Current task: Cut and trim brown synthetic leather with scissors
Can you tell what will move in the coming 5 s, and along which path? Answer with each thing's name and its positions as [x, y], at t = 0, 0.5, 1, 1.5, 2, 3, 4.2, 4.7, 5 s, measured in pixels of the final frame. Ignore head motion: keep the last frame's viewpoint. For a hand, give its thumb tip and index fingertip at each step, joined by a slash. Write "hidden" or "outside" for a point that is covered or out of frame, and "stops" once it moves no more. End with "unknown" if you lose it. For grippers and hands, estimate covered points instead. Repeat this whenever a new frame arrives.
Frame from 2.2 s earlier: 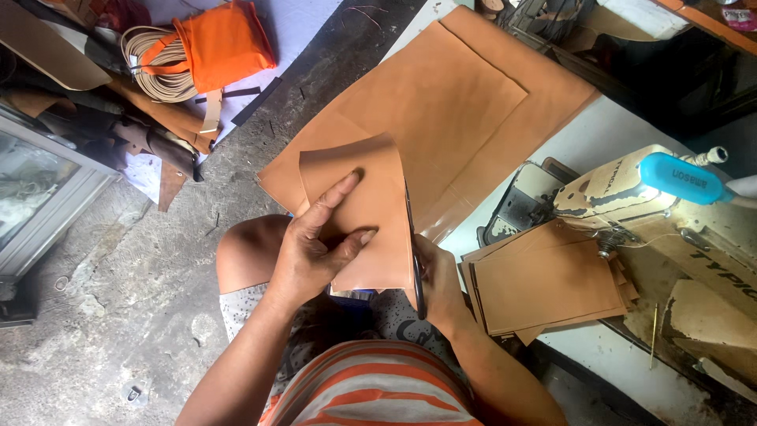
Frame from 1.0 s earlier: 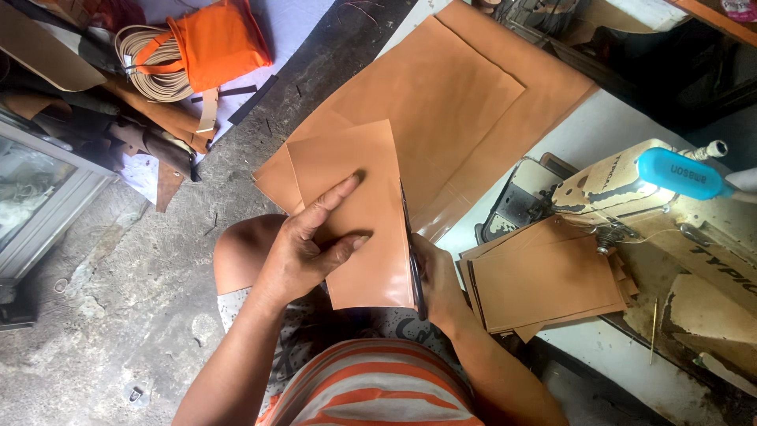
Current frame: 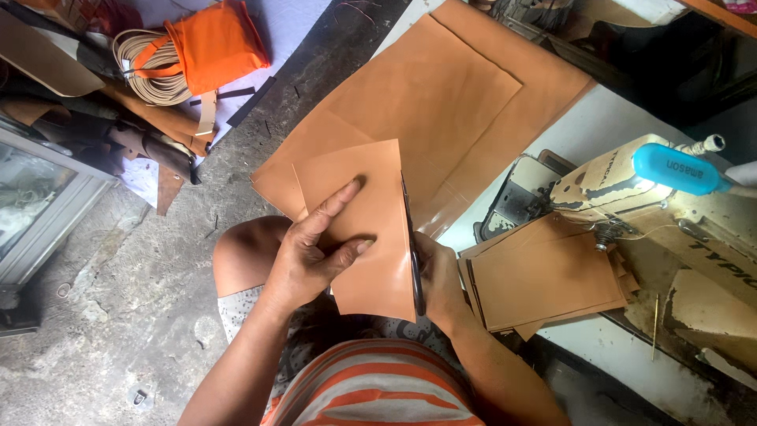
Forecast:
black-handled scissors: [414, 254] [418, 246] [418, 246] [414, 247] [439, 222] [466, 240] [697, 325] [606, 340] [527, 338]
small brown leather rectangle: [361, 227] [369, 239] [368, 240] [357, 241] [367, 289] [360, 207] [562, 302] [560, 279] [560, 279]
left hand: [376, 253]/[366, 188] [382, 264]/[375, 199] [379, 268]/[374, 202] [361, 285]/[359, 223] [348, 312]/[366, 296] [352, 229]/[324, 182] [476, 329]/[493, 323] [430, 221]/[416, 163] [396, 339]/[412, 295]
right hand: [387, 256]/[393, 265] [392, 249]/[396, 253] [396, 254]/[403, 263] [394, 258]/[403, 269] [400, 255]/[409, 251] [418, 249]/[429, 251] [636, 323]/[649, 320] [563, 324]/[581, 330] [491, 329]/[505, 325]

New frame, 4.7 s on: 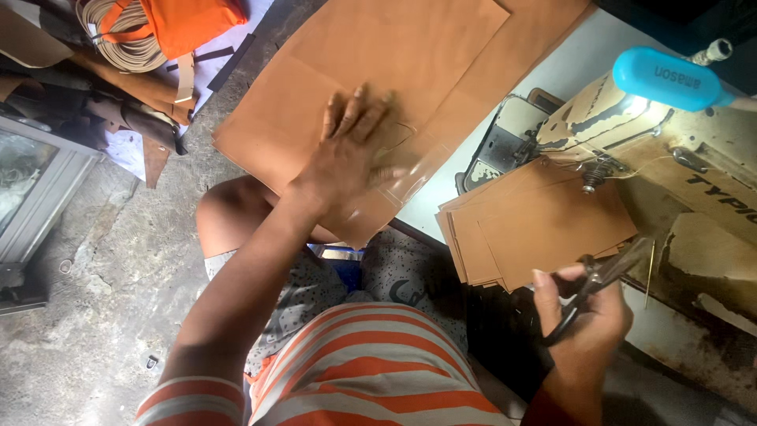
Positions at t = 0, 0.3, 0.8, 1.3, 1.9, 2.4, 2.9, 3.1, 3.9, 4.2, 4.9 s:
black-handled scissors: [591, 284] [508, 287] [410, 248] [399, 200] [456, 182] [442, 226] [365, 197] [379, 197] [384, 262] stops
medium brown leather sheet: [361, 83] [361, 83] [337, 94] [165, 182] [352, 67] [349, 111] [339, 134] [301, 134] [308, 142] stops
left hand: [407, 170]/[389, 106] [369, 293]/[388, 248] [326, 212]/[321, 228] [83, 299]/[103, 320] [286, 198]/[287, 197] [289, 155]/[277, 160] [301, 245]/[299, 231] [266, 221]/[244, 205] [306, 242]/[296, 222] stops
right hand: [547, 271]/[566, 276] [471, 279]/[487, 274] [385, 256]/[405, 256] [351, 206]/[374, 150] [397, 183]/[425, 189] [399, 228]/[418, 212] [346, 214]/[367, 157] [355, 216]/[376, 166] [369, 285]/[387, 283] [367, 281]/[385, 283] [362, 280]/[384, 280]

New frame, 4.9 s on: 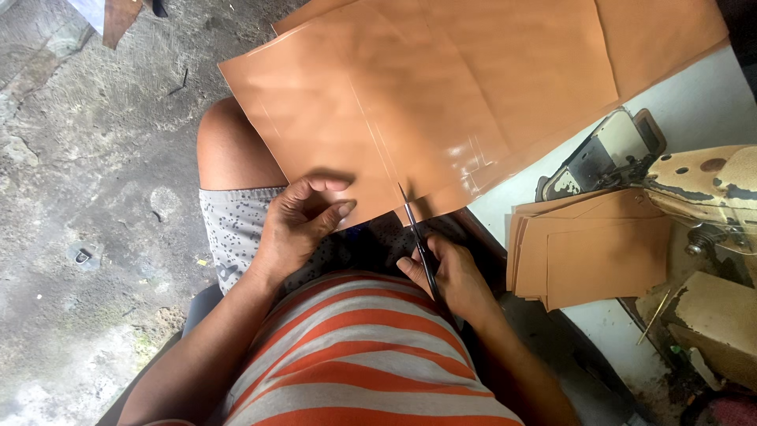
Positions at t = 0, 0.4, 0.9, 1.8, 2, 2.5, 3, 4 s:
black-handled scissors: [421, 246] [418, 246] [418, 245] [418, 246] [419, 246] [417, 243] [409, 239] [404, 235]
left hand: [360, 204]/[352, 182] [359, 205]/[353, 182] [355, 204]/[349, 181] [355, 206]/[349, 184] [355, 207]/[350, 185] [351, 215]/[348, 195] [345, 223]/[342, 203] [337, 226]/[339, 202]
right hand: [398, 261]/[415, 263] [398, 264]/[414, 264] [398, 263]/[413, 264] [398, 263]/[417, 270] [398, 260]/[419, 269] [401, 263]/[418, 273] [387, 261]/[409, 266] [383, 254]/[407, 264]

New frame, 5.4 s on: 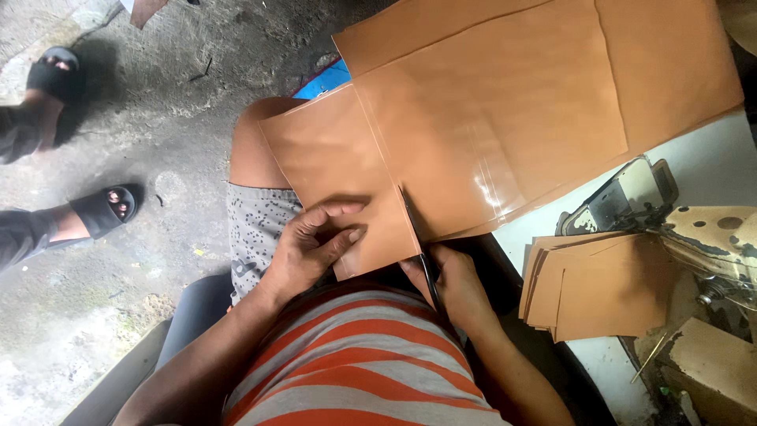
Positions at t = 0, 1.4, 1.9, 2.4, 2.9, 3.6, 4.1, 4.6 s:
black-handled scissors: [421, 248] [418, 244] [413, 236] [408, 225] [413, 224] [407, 209] [395, 197] [393, 195]
medium brown leather sheet: [455, 130] [444, 135] [445, 136] [443, 139] [442, 140] [443, 139] [446, 137] [450, 136]
small brown leather rectangle: [339, 183] [334, 193] [334, 194] [333, 199] [335, 203] [334, 205] stops
left hand: [364, 233]/[367, 207] [350, 232]/[355, 199] [350, 238]/[353, 200] [347, 240]/[344, 193] [337, 229]/[341, 192] [340, 235]/[337, 189] stops
right hand: [393, 260]/[414, 274] [396, 260]/[417, 270] [401, 247]/[415, 263] [400, 244]/[413, 254] [414, 253]/[421, 259] [411, 242]/[415, 246] [388, 221]/[397, 226] [382, 216]/[391, 221]

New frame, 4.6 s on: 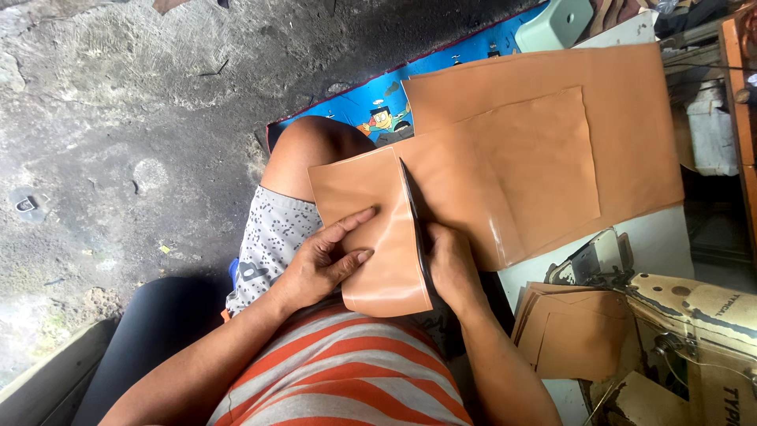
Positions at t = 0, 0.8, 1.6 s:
black-handled scissors: [418, 225] [415, 212] [511, 219]
medium brown leather sheet: [479, 183] [504, 175] [504, 175]
small brown leather rectangle: [371, 230] [370, 233] [413, 268]
left hand: [367, 255]/[372, 212] [363, 258]/[369, 211] [372, 287]/[415, 247]
right hand: [405, 242]/[410, 248] [397, 228]/[411, 236] [503, 228]/[465, 227]

